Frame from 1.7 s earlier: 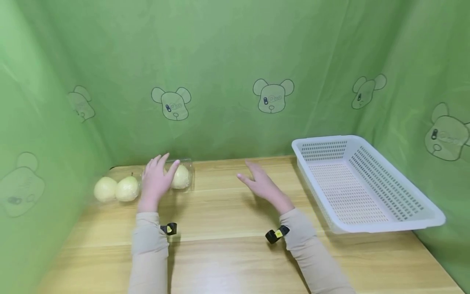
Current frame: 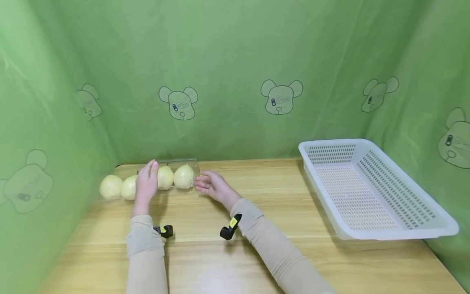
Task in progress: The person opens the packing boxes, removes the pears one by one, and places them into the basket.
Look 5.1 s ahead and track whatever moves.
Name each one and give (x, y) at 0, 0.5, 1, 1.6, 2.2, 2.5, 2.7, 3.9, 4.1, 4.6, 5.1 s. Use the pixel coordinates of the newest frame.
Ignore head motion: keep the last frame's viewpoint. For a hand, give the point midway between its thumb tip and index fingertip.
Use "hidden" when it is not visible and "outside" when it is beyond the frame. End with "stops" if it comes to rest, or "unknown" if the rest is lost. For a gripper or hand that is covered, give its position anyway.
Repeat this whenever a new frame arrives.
clear plastic clamshell box: (173, 176) (181, 175) (192, 175) (202, 177) (215, 180) (220, 184) (224, 185) (243, 195) (244, 195) (244, 195) (242, 192)
pale yellow pear: (184, 177) (191, 177) (203, 177) (214, 180) (225, 184) (231, 187) (235, 189) (256, 198) (257, 198) (257, 199) (254, 196)
right hand: (213, 172) (222, 172) (234, 174) (244, 180) (254, 183) (261, 185) (264, 186) (287, 197) (287, 196) (285, 186) (279, 180)

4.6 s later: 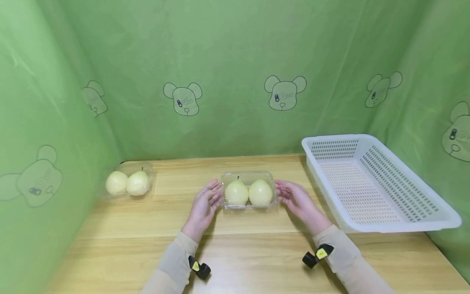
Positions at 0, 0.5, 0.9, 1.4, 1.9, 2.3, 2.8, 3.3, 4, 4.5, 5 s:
left hand: (228, 185) (228, 183) (228, 184) (225, 182) (231, 178) (259, 195) (266, 206) stops
right hand: (288, 181) (282, 176) (279, 177) stops

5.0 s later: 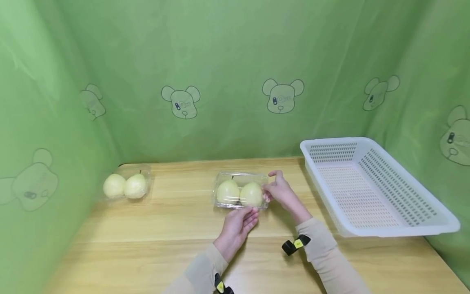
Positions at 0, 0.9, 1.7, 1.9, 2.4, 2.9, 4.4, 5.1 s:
left hand: (264, 206) (265, 207) (267, 207) (266, 207) (260, 208) (252, 209) stops
right hand: (276, 179) (273, 180) (272, 179) (273, 179) (275, 179) (271, 182) (269, 191) (274, 175)

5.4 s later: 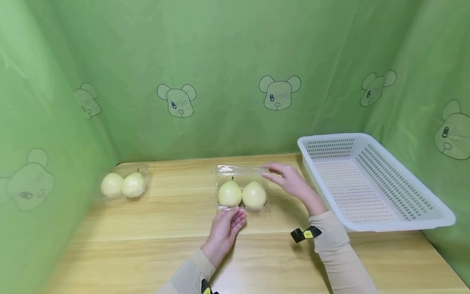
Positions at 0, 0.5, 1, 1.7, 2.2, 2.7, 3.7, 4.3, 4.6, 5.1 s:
left hand: (251, 207) (251, 210) (236, 195) (226, 173) (229, 183) unknown
right hand: (273, 170) (274, 165) (273, 160) (274, 160) (274, 161) (273, 162) (272, 166) (272, 169) (272, 170) (276, 165)

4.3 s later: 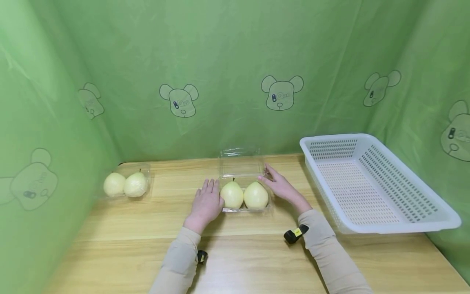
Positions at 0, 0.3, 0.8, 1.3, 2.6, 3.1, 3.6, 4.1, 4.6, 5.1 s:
pale yellow pear: (256, 196) (256, 196) (256, 196) (256, 196) (255, 197) (254, 196) (254, 196) (255, 194) (254, 190) (260, 180)
right hand: (274, 169) (274, 170) (278, 166) (271, 169) (259, 194) (259, 194) (260, 195) (260, 193) (260, 190) (265, 181)

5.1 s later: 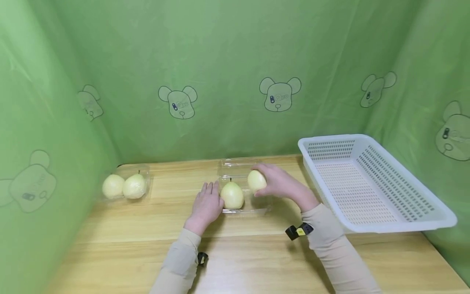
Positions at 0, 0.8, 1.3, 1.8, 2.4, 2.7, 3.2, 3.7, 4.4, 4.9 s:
pale yellow pear: (258, 180) (274, 168) (287, 158) (302, 152) (320, 149) (328, 148) (330, 148) (335, 152) (342, 158) (350, 163)
right hand: (264, 181) (281, 168) (292, 159) (307, 153) (325, 148) (332, 148) (335, 148) (340, 150) (348, 156) (354, 160)

